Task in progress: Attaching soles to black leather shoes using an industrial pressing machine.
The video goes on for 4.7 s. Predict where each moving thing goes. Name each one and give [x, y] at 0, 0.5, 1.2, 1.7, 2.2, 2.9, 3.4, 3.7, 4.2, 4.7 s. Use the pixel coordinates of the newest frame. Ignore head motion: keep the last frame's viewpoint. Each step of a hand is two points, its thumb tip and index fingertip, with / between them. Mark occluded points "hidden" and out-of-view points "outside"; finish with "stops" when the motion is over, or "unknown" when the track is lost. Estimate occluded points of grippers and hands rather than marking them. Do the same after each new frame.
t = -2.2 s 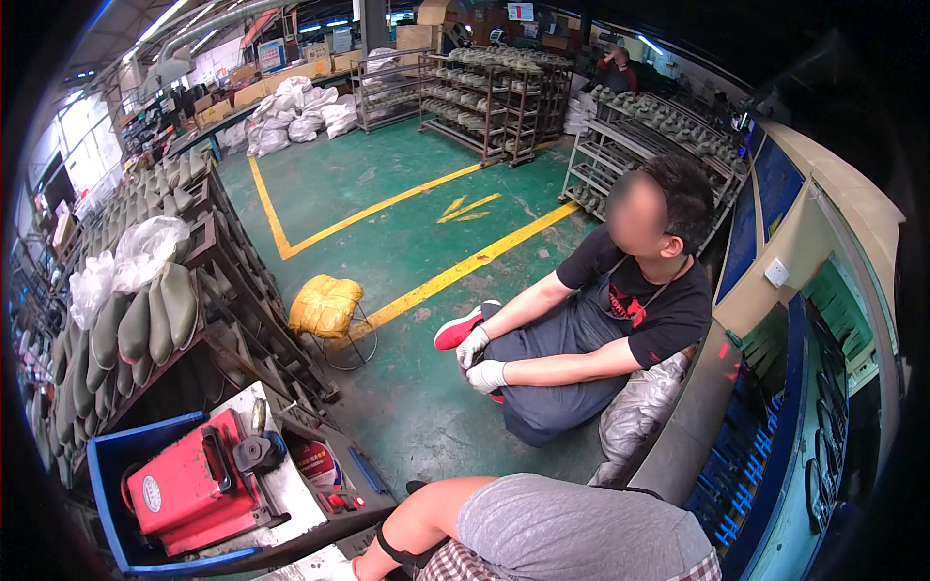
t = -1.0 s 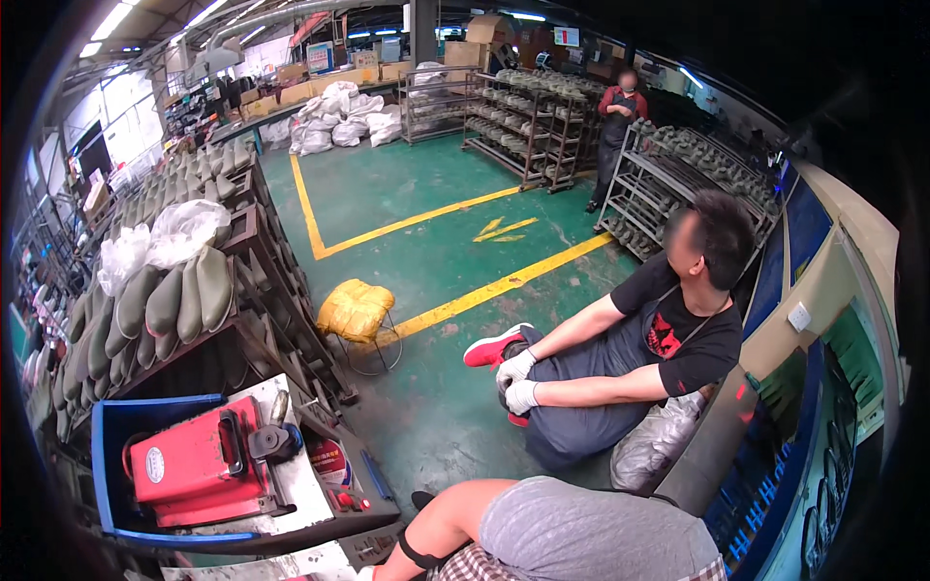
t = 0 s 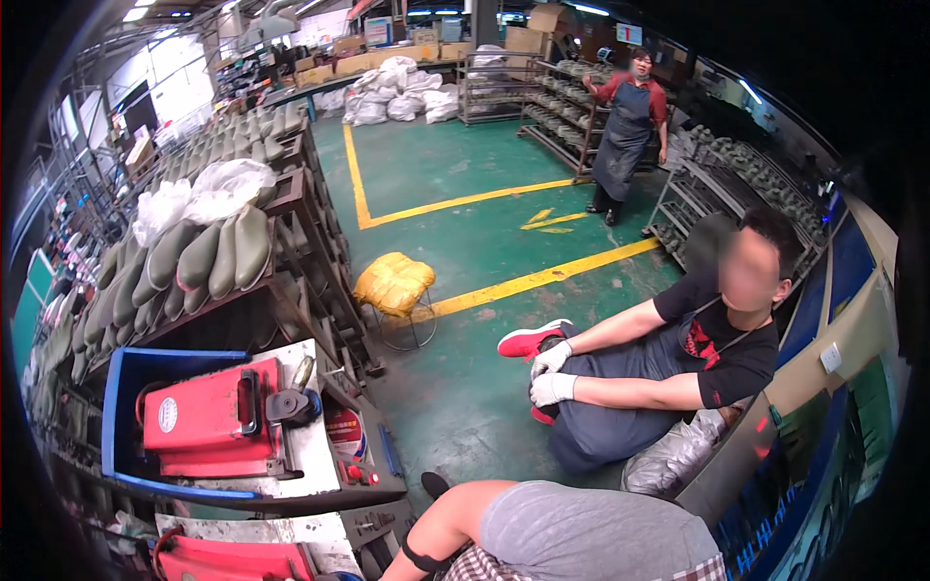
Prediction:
red press lid with black handle: [232, 562] [193, 566] outside outside outside stops
left hand: [288, 580]/outside outside outside outside outside outside outside outside outside outside
right hand: outside outside outside/[256, 573] outside outside outside outside outside outside outside

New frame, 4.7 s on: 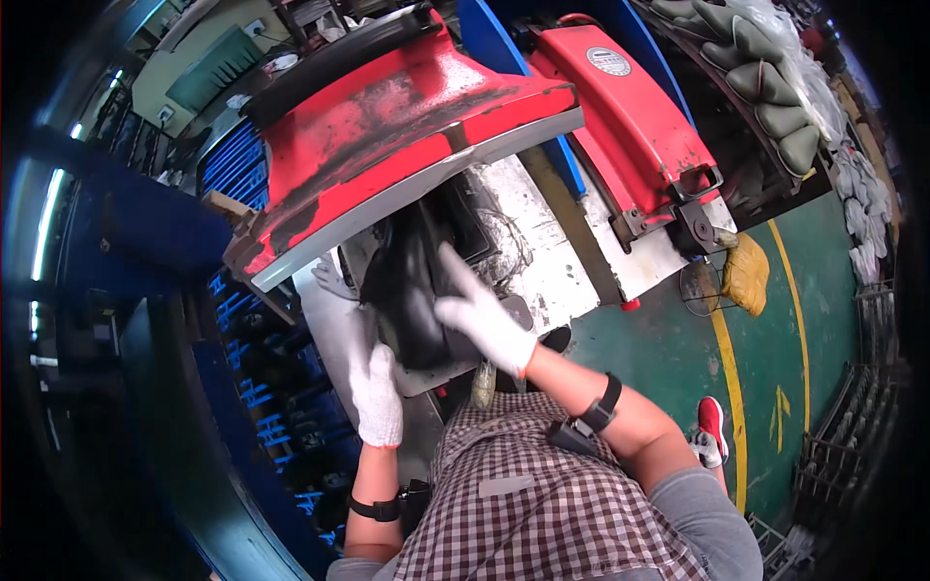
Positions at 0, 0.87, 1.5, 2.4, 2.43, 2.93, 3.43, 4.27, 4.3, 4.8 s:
red press lid with black handle: [632, 123] [632, 123] [632, 123] [632, 123] [632, 123] [632, 123] [658, 81] [634, 29] stops
red press lid with black handle: [400, 145] [421, 143] [427, 192] [425, 184] stops
press latch with taped lever: [487, 370] [487, 370] [492, 335] [501, 321] stops
black leather shoe: [411, 290] [437, 237] hidden hidden hidden hidden hidden hidden hidden hidden
black leather shoe: hidden hidden hidden hidden hidden hidden hidden [555, 238] [542, 246] [357, 397]
left hand: [369, 349]/[354, 319] [362, 89]/[369, 56] [487, 290]/[465, 279] [536, 245]/[534, 228] [555, 241]/[554, 225] [688, 245]/[706, 209] [733, 113]/[737, 88] [532, 296]/[513, 248] [521, 314]/[507, 260] [354, 415]/[353, 404]
right hand: [436, 312]/[445, 250] [432, 220]/[457, 178] [488, 388]/[471, 377] [707, 230]/[709, 230] [705, 228]/[708, 229] [682, 283]/[690, 272] [626, 173]/[647, 143] [630, 260]/[603, 235] [616, 273]/[584, 245] [487, 357]/[483, 335]

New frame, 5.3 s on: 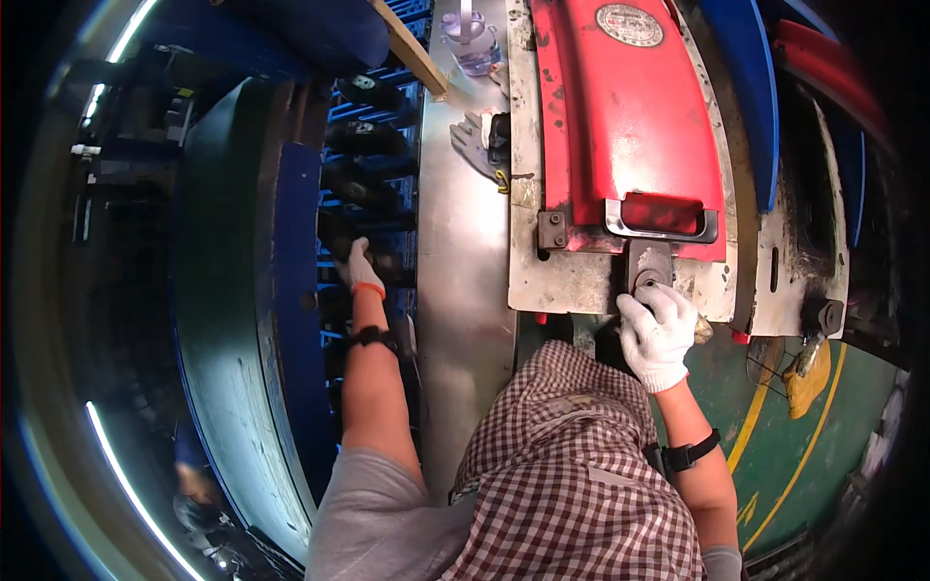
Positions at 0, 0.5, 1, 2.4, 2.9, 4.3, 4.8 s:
red press lid with black handle: [836, 80] [836, 80] [836, 80] [836, 80] [836, 128] [826, 178] [826, 178]
black leather shoe: hidden [352, 297] [368, 304] [807, 183] [813, 190] hidden hidden
left hand: [359, 238]/[352, 241] [342, 289]/[342, 298] [350, 317]/[362, 305] unknown
right hand: [632, 317]/[624, 300] [638, 319]/[629, 297] [625, 317]/[623, 298] [803, 216]/[812, 183] [799, 213]/[817, 186] [759, 311]/[743, 308] [630, 277]/[635, 265]

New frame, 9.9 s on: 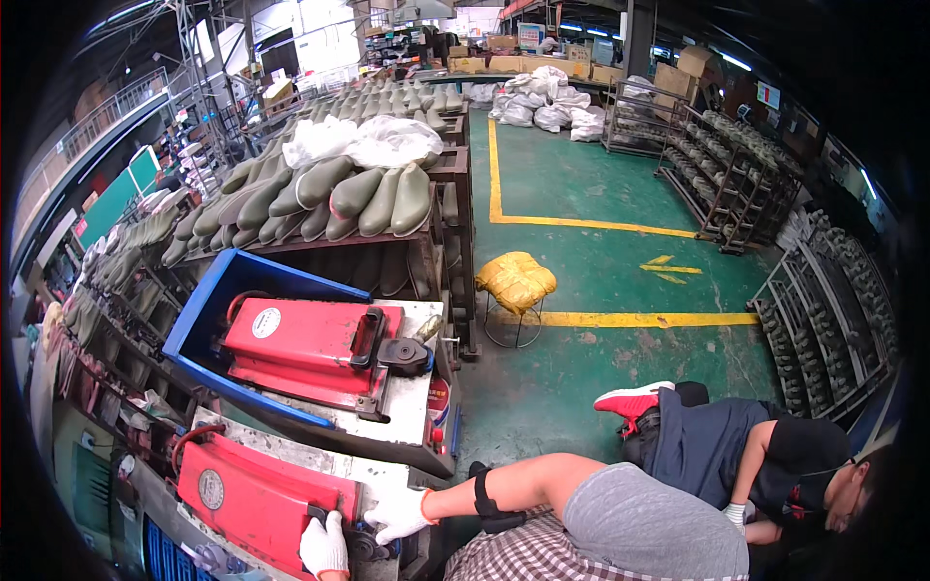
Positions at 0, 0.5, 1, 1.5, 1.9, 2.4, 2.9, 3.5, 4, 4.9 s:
red press lid with black handle: [262, 501] [262, 501] [262, 502] [232, 497] [185, 479] [203, 503] stops
press latch with taped lever: [366, 543] [371, 543] [368, 544] [383, 562] stops
black leather shoe: hidden hidden hidden hidden [277, 508] outside outside outside outside hidden
black leather shoe: hidden hidden hidden hidden hidden hidden hidden outside outside [275, 518]
left hand: [333, 514]/[327, 527] [333, 514]/[328, 528] [331, 515]/[326, 527] [227, 521]/[206, 507] [185, 530]/[152, 506] outside outside outside outside outside
right hand: [383, 541]/[377, 523] [384, 560]/[414, 565] outside [313, 532]/[298, 507] [296, 534]/[270, 506] [325, 578]/[314, 561] [359, 557]/[342, 553] [364, 553]/[352, 552] [359, 559]/[351, 555] [282, 533]/[262, 508]

